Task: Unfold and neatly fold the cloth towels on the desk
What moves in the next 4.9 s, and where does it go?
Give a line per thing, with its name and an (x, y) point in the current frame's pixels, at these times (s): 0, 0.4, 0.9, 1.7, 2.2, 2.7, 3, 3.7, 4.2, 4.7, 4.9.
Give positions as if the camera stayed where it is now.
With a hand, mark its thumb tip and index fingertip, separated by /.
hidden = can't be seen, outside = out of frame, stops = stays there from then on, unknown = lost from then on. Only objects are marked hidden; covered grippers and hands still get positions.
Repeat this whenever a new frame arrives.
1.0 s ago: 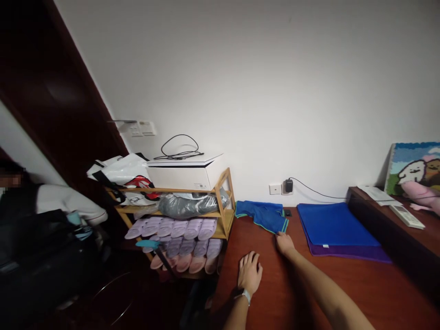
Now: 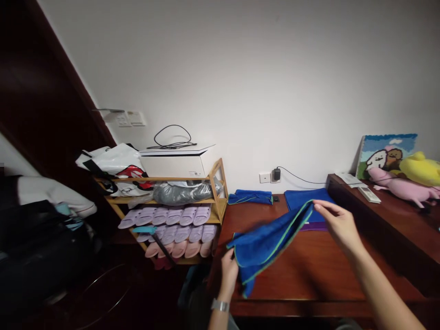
blue towel with green trim: (268, 242) (276, 256) (292, 262) (306, 242) (291, 208) (285, 232) (282, 249) (280, 255) (282, 255) (282, 255) (279, 250)
left hand: (241, 250)/(243, 244) (248, 269)/(246, 256) (228, 243)/(233, 240) (209, 200)/(203, 200) (221, 175)/(221, 176) (222, 258)/(228, 255) (223, 286)/(229, 281) (236, 267)/(240, 261) (236, 255)/(233, 243) (269, 231)/(269, 224) (250, 225)/(249, 218)
right hand: (315, 206)/(312, 201) (333, 231)/(329, 228) (378, 232)/(374, 230) outside (375, 169)/(374, 169) (366, 248)/(362, 248) (365, 279)/(360, 278) (334, 265)/(330, 260) (325, 255)/(328, 246) (272, 229)/(271, 221) (279, 224)/(279, 216)

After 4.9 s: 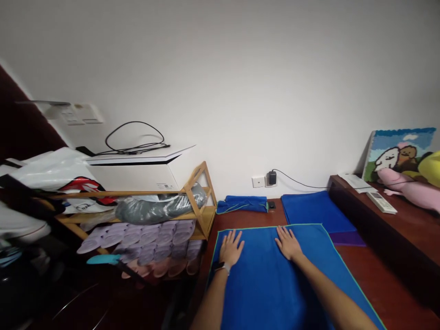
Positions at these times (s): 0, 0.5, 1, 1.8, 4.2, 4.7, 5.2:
blue towel with green trim: (276, 275) (275, 273) (275, 268) (277, 281) (239, 286) (239, 286) (226, 298)
left hand: (242, 242)/(241, 232) (227, 240)/(224, 230) (306, 285)/(308, 286) outside unknown
right hand: (276, 239)/(276, 229) (313, 231)/(315, 222) (342, 243)/(338, 237) (320, 227)/(323, 223) (220, 232)/(219, 234) (220, 238)/(218, 236) (231, 228)/(230, 222)

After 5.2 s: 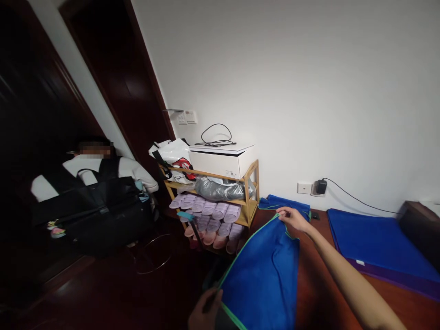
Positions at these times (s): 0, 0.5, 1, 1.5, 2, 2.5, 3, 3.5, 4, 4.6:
blue towel with green trim: (267, 273) (292, 268) (317, 293) (342, 328) (304, 283) (293, 265) (295, 281) (290, 285) (304, 293) (307, 296)
left hand: (218, 287)/(214, 286) (217, 237)/(213, 231) (233, 235)/(226, 230) (228, 240)/(218, 236) (258, 213)/(255, 210) (268, 267)/(268, 253) (280, 273)/(281, 264) (281, 294)/(274, 278) (296, 277)/(294, 259) (318, 258)/(317, 247)
right hand: (278, 217)/(276, 213) (367, 246)/(355, 237) outside outside (368, 242)/(364, 237) (314, 295)/(323, 281) (322, 282)/(327, 266) (312, 270)/(312, 252) (321, 265)/(325, 254) (320, 258)/(325, 248)

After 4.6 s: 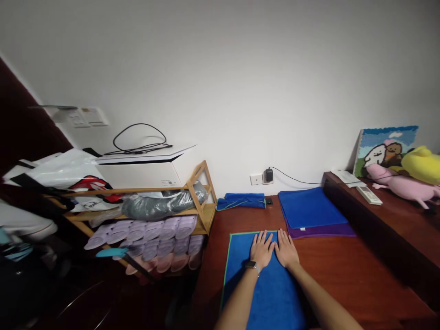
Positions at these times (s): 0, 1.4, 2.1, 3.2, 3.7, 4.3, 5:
blue towel with green trim: (268, 282) (260, 282) (262, 280) (261, 279) (258, 277) (263, 283) (259, 278)
left hand: (273, 243)/(272, 234) (248, 243)/(244, 231) (249, 237)/(247, 226) (261, 241)/(259, 229) (238, 246)/(236, 236) (269, 259)/(265, 246) (281, 274)/(278, 256)
right hand: (275, 242)/(279, 231) (275, 242)/(279, 230) (274, 236)/(277, 226) (273, 239)/(276, 229) (274, 241)/(277, 230) (278, 255)/(280, 242) (281, 271)/(280, 254)

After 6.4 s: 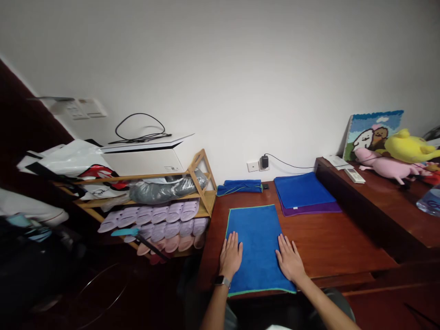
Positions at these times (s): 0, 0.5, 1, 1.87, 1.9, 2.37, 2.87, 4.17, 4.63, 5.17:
blue towel with green trim: (256, 247) (256, 247) (256, 247) (254, 250) (254, 250) (256, 250) (256, 253) (316, 236) (314, 164) (306, 196)
left hand: (241, 243)/(239, 232) (273, 257)/(271, 241) (244, 276)/(243, 256) unknown

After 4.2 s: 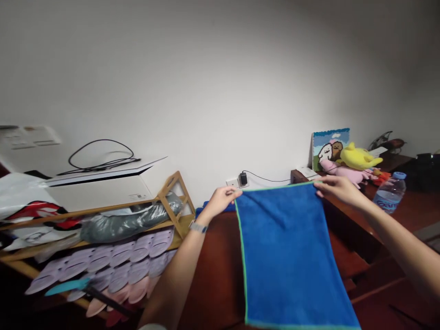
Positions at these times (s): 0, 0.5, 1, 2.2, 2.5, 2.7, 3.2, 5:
blue towel with green trim: (290, 254) (287, 179) (284, 210) stops
plain blue towel: (206, 206) (206, 206) (206, 206) (206, 200) (199, 190) (192, 210) (143, 316) (210, 303)
left hand: (244, 191)/(242, 195) (263, 182)/(263, 183) (246, 250)/(250, 248) (215, 262)/(216, 252) (215, 260)/(217, 251) (219, 260)/(221, 253) unknown
right hand: (314, 184)/(311, 184) (314, 170)/(312, 170) (307, 245)/(303, 245) (227, 201)/(225, 198) (218, 179)/(214, 175) (219, 186)/(217, 187) (232, 257)/(231, 251) (281, 235)/(279, 220)

